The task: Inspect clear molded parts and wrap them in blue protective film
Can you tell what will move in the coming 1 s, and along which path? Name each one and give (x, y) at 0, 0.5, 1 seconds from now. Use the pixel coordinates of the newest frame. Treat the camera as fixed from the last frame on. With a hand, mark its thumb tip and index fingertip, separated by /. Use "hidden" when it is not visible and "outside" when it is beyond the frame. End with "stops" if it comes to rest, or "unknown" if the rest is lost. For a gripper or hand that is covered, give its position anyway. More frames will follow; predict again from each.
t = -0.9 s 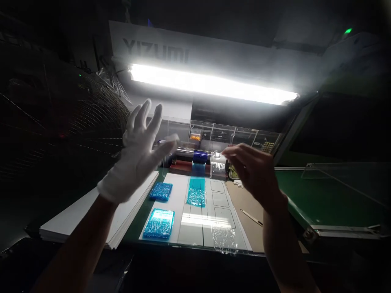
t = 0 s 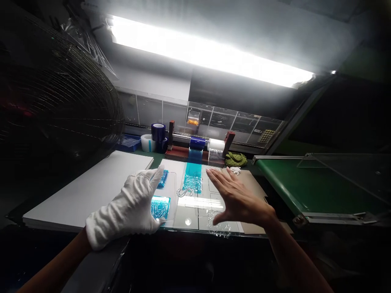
clear molded plastic part: (186, 196) (190, 195) (199, 193)
left hand: (163, 213)/(163, 166) (183, 220)/(173, 177) (183, 217)/(190, 178)

